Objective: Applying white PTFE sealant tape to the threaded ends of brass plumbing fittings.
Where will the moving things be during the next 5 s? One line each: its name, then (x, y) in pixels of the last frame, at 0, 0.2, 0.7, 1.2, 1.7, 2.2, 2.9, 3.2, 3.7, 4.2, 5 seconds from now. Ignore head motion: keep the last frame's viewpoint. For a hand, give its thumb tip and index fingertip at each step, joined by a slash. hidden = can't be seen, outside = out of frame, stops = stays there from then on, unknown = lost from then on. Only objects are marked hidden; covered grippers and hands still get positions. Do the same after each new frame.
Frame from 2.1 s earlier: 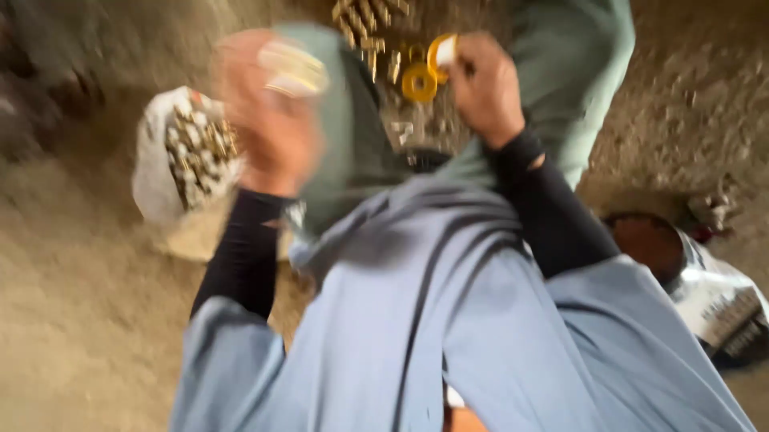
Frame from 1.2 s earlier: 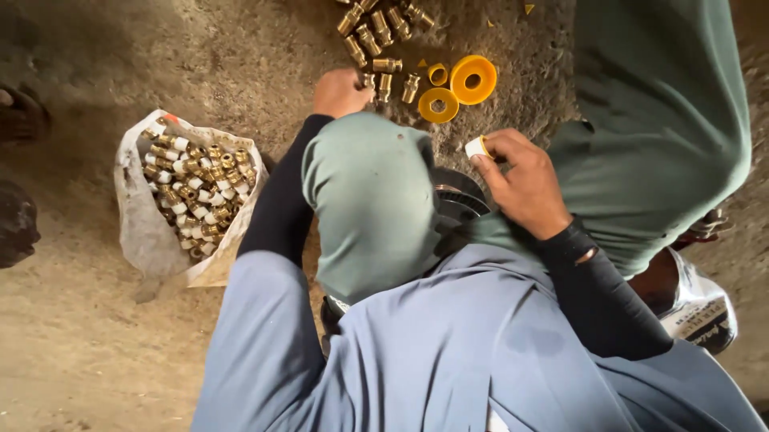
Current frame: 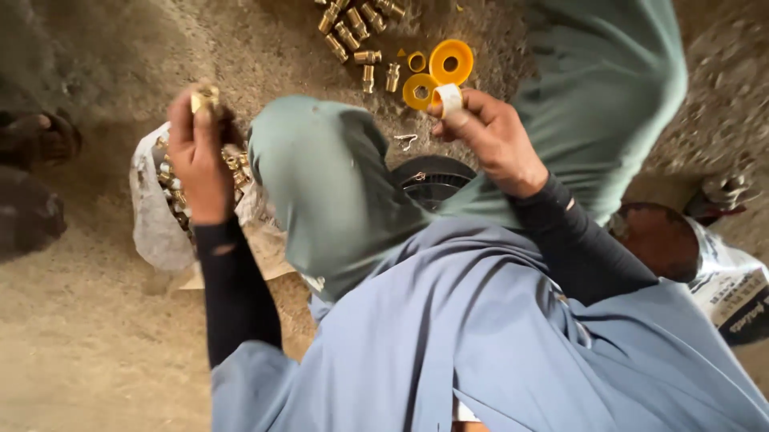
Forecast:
white PTFE tape roll with yellow core: (447, 101) (468, 132) (535, 272) (544, 255) (491, 265) (488, 242) (494, 190) (501, 108) (466, 100) (435, 96) (481, 147)
brass fitting: (205, 102) (386, 235) (516, 266) (512, 288) (517, 295) (507, 279) (507, 275) (560, 377) hidden hidden hidden
brass fitting: (336, 48) (336, 48) (336, 48) (336, 48) (336, 48) (336, 48) (336, 48) (336, 48) (336, 48) (335, 49) (475, 241)
left hand: (217, 109)/(224, 93) (377, 222)/(372, 169) (503, 242)/(496, 204) (489, 247)/(481, 236) (494, 243)/(487, 237) (479, 226)/(468, 219) (488, 240)/(500, 218) (496, 290)/(514, 283) (225, 178)/(218, 174) (338, 69)/(340, 60) (458, 223)/(455, 162)
right hand: (453, 115)/(436, 113) (461, 162)/(458, 146) (540, 281)/(523, 273) (543, 276)/(515, 260) (518, 254)/(493, 259) (489, 252)/(478, 249) (499, 208)/(496, 201) (493, 114)/(500, 107) (464, 112)/(470, 104) (437, 105)/(438, 98) (481, 169)/(479, 156)

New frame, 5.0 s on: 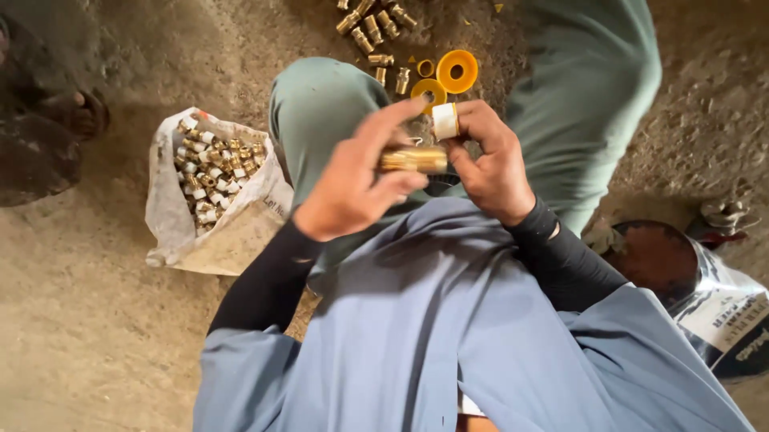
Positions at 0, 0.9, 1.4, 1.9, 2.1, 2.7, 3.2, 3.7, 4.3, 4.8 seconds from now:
white PTFE tape roll with yellow core: (446, 121) (492, 181) (470, 197) (445, 173) (476, 158) (459, 185) (462, 122) (425, 95) outside (397, 49)
brass fitting: (415, 160) (465, 155) (468, 151) (484, 169) (476, 164) (461, 161) (486, 183) (454, 156) (323, 189) (187, 134)
left hand: (413, 170)/(412, 110) (446, 150)/(428, 129) (432, 125)/(421, 122) (443, 140)/(438, 135) (437, 128)/(428, 127) (435, 126)/(425, 126) (460, 175)/(454, 136) (434, 147)/(432, 115) (391, 182)/(369, 152) (216, 154)/(212, 148)
right hand: (446, 143)/(444, 128) (490, 188)/(468, 179) (477, 201)/(466, 199) (467, 170)/(449, 178) (473, 178)/(458, 178) (464, 183)/(446, 179) (462, 146)/(460, 132) (436, 108)/(435, 102) (490, 1)/(490, 7) (398, 58)/(401, 53)

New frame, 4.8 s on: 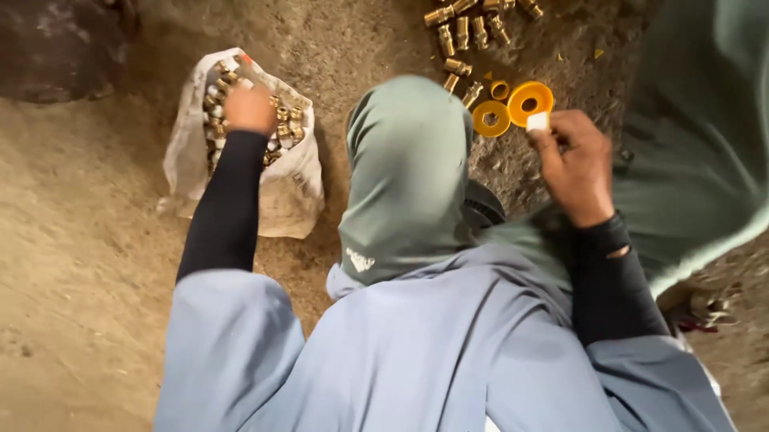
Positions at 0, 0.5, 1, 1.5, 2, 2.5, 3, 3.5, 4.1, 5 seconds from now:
white PTFE tape roll with yellow core: (538, 122) (531, 146) (550, 162) (562, 226) (533, 218) (549, 223) (507, 256) (577, 300) (571, 222) (553, 154)
brass fitting: hidden hidden (359, 101) (553, 271) (545, 281) (544, 290) (550, 276) (541, 257) (542, 250) (448, 213)
left hand: (264, 106)/(260, 95) outside (344, 115)/(357, 74) (552, 294)/(579, 245) (544, 292)/(559, 268) (546, 284)/(549, 269) (557, 268)/(555, 256) (547, 244)/(542, 236) (525, 249)/(574, 245) (439, 244)/(434, 210)
right hand: (536, 133)/(540, 128) (528, 155)/(534, 147) (583, 163)/(541, 159) (543, 247)/(547, 235) (555, 244)/(531, 234) (577, 252)/(543, 234) (534, 267)/(515, 256) (592, 308)/(567, 285) (570, 234)/(570, 232) (552, 174)/(542, 171)

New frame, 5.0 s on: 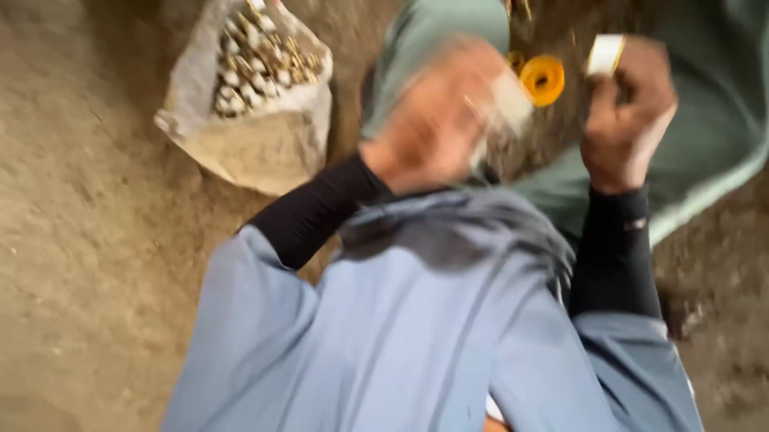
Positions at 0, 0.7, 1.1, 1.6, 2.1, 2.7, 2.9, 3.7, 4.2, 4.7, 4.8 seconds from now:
white PTFE tape roll with yellow core: (606, 55) (467, 20) (472, 4) outside (542, 21) (509, 74) (582, 33) (505, 59) (549, 41) (553, 12) (556, 13)
brass fitting: hidden hidden hidden outside (520, 41) (525, 35) (515, 55) (525, 17) (516, 10) (515, 45) (518, 41)
left hand: (486, 144)/(490, 97) outside outside outside (532, 37)/(551, 12) (531, 50)/(545, 5) (527, 54)/(533, 22) outside outside (511, 61)/(553, 5) (514, 50)/(553, 3)
right hand: (602, 79)/(593, 75) (468, 25)/(471, 21) (471, 9)/(473, 9) outside (521, 53)/(531, 33) (521, 85)/(514, 70) (586, 39)/(566, 24) (520, 65)/(503, 67) (556, 40)/(534, 31) (547, 36)/(550, 24) (545, 33)/(551, 25)

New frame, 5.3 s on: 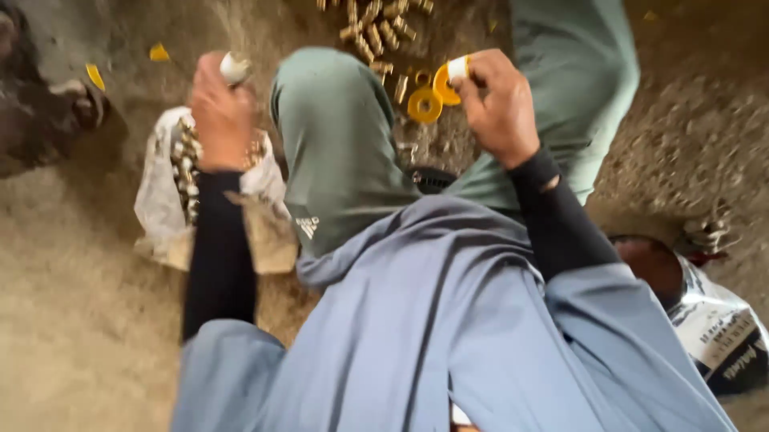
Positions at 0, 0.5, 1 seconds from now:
white PTFE tape roll with yellow core: (458, 71) (418, 92) (415, 53)
brass fitting: (351, 31) (351, 31) outside
left hand: (241, 81)/(223, 58) (320, 90)/(308, 70) (316, 33)/(309, 19)
right hand: (462, 74)/(466, 65) (418, 97)/(420, 91) (415, 58)/(418, 55)

